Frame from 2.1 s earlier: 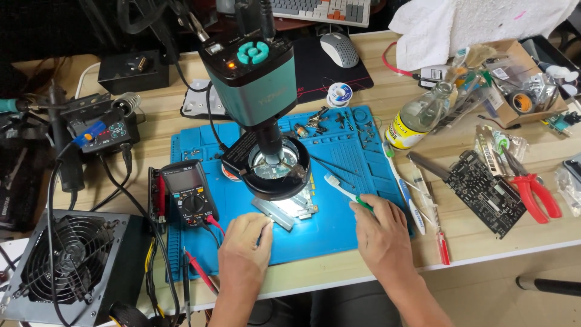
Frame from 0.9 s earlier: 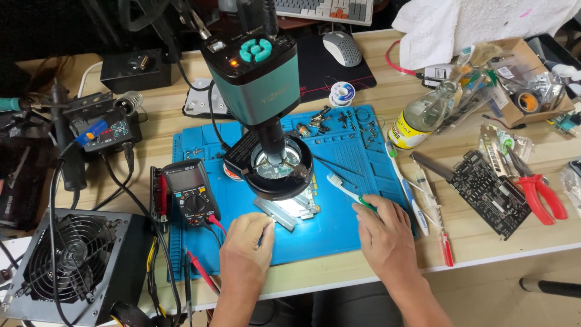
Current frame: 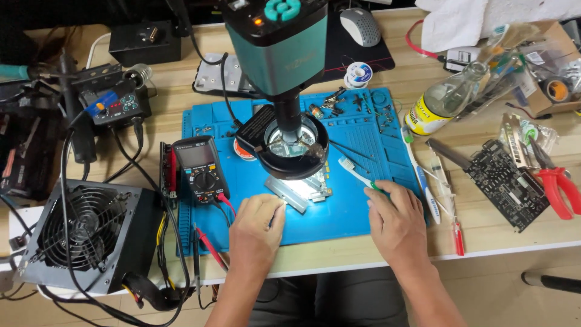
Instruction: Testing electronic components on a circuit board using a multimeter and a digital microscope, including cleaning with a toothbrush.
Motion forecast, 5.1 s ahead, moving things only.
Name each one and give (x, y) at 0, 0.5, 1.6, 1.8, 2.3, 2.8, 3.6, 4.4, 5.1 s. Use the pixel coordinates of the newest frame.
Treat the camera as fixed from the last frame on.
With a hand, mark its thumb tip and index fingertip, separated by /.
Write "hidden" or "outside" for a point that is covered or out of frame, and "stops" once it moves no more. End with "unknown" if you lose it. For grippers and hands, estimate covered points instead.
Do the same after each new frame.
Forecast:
dark flat metal bar: (287, 194) (289, 199) (354, 156) (360, 151) stops
dark flat metal bar: (311, 183) (311, 183) hidden hidden (303, 177) (324, 163) (360, 139) stops
left hand: (279, 208)/(283, 206) (299, 215)/(275, 189) (371, 176)/(351, 135) (363, 160)/(340, 127) (295, 160)/(289, 149) (291, 151)/(287, 143) (278, 244)/(281, 243) outside outside/(279, 324)
right hand: (373, 202)/(368, 189) (370, 205)/(367, 193) (376, 206)/(379, 199) (374, 205)/(379, 200) (373, 206)/(374, 199) (372, 205)/(374, 199) (373, 203)/(369, 196) (372, 204)/(368, 197) (361, 315)/(365, 289)

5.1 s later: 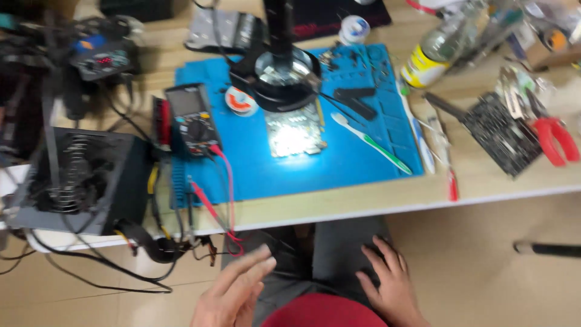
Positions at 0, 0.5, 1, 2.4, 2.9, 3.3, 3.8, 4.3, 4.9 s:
left hand: (259, 284)/(277, 265) outside outside/(277, 326) (198, 193)/(209, 182) (195, 127)/(195, 130) (202, 132)/(191, 139) (168, 131)/(204, 125) (179, 121)/(199, 123) (181, 135)/(201, 136)
right hand: (360, 274)/(364, 249) (371, 274)/(391, 246) (371, 273)/(384, 245) (377, 268)/(389, 244) stops

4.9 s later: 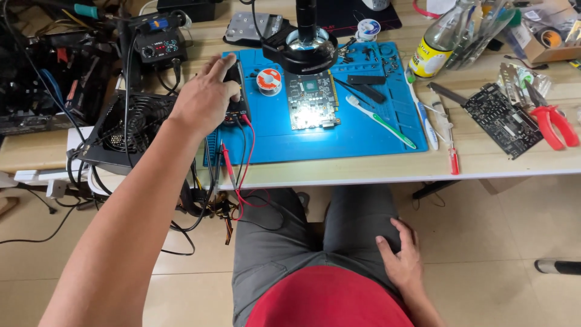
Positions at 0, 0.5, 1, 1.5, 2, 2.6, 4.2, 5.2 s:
clear bottle with yellow label: (439, 42) (439, 42) (439, 42) (439, 42) (439, 42) (439, 42) (439, 42) (459, 40)
left hand: (214, 100)/(230, 103) (228, 105)/(231, 99) (229, 106)/(232, 97) (235, 108)/(227, 101) (238, 104)/(224, 106) (252, 160)/(250, 151) (308, 202)/(311, 201) (327, 154)/(329, 155)
right hand: (382, 239)/(392, 220) (382, 239)/(393, 221) (381, 239)/(392, 220) (381, 238)/(392, 219) (382, 238)/(392, 219) (380, 238)/(392, 219) (450, 51)/(487, 34) (437, 53)/(476, 28)

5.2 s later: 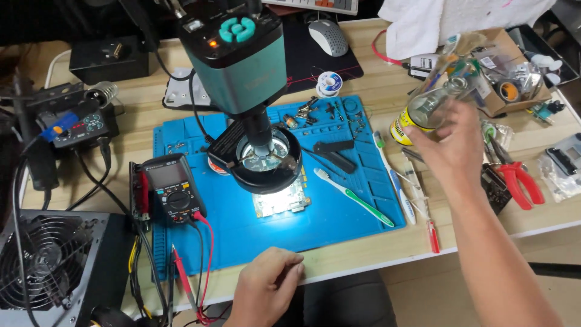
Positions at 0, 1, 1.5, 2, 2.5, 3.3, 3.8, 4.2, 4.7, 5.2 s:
left hand: (299, 265)/(301, 264) (310, 241)/(282, 206) (312, 241)/(287, 216) (262, 298)/(242, 256) outside (65, 111)/(74, 82) (69, 114)/(78, 85) (72, 115)/(79, 83) (75, 115)/(80, 81) (76, 116)/(82, 86)
right hand: (405, 130)/(442, 105) (337, 232)/(348, 207) (342, 230)/(351, 208) (345, 231)/(354, 207) (347, 230)/(354, 216) (356, 232)/(361, 225) (353, 231)/(357, 224) stops

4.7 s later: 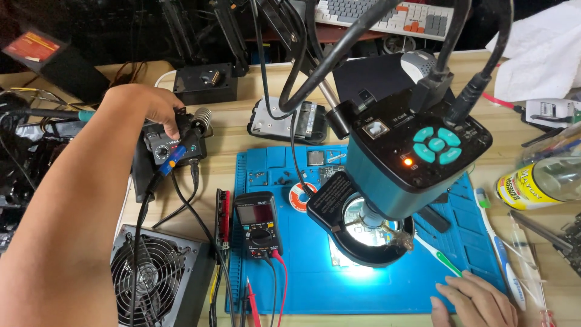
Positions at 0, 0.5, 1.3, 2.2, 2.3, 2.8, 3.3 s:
left hand: (174, 138)/(180, 104) (175, 139)/(181, 109) (156, 115)/(159, 91) (96, 323)/(99, 312) (96, 322)/(97, 306) (103, 311)/(95, 317) (121, 319)/(93, 289)
right hand: (436, 295)/(438, 285) (437, 295)/(439, 286) (435, 294)/(439, 288) (445, 303)/(446, 300) (444, 303)/(446, 301) stops

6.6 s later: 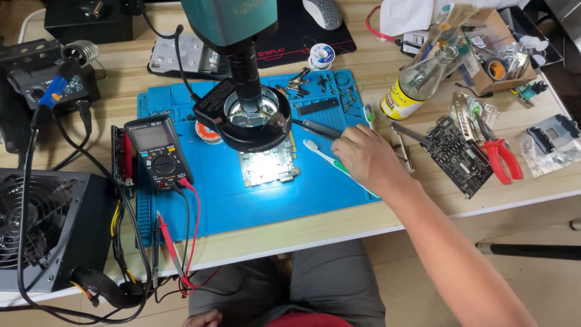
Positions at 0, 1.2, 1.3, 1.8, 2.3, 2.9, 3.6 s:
left hand: (218, 322)/(218, 309) (280, 226)/(284, 222) (280, 226)/(284, 223) (284, 226)/(287, 219) (281, 227)/(283, 220) (271, 216)/(273, 204) (258, 180)/(252, 179)
right hand: (342, 152)/(341, 156) (341, 140)/(338, 145) (341, 140)/(338, 144) (304, 175)/(305, 182) (305, 177)/(303, 181) (296, 181)/(298, 187) (292, 179)/(287, 172)

